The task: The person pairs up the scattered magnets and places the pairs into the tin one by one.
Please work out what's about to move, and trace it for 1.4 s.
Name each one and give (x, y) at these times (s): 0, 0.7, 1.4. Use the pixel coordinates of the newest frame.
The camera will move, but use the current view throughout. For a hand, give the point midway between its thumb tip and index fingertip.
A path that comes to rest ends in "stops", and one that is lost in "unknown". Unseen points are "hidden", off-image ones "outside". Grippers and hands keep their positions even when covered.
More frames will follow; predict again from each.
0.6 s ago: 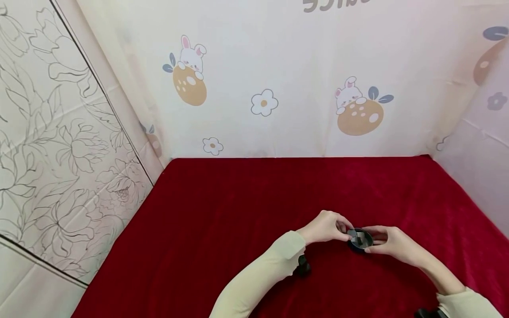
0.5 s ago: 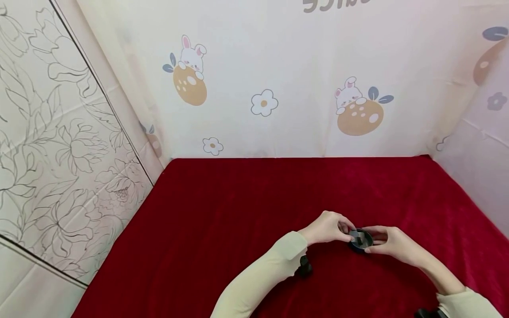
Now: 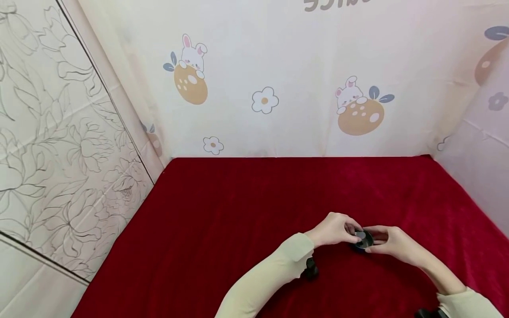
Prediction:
left hand: (371, 238) (361, 234) (341, 231)

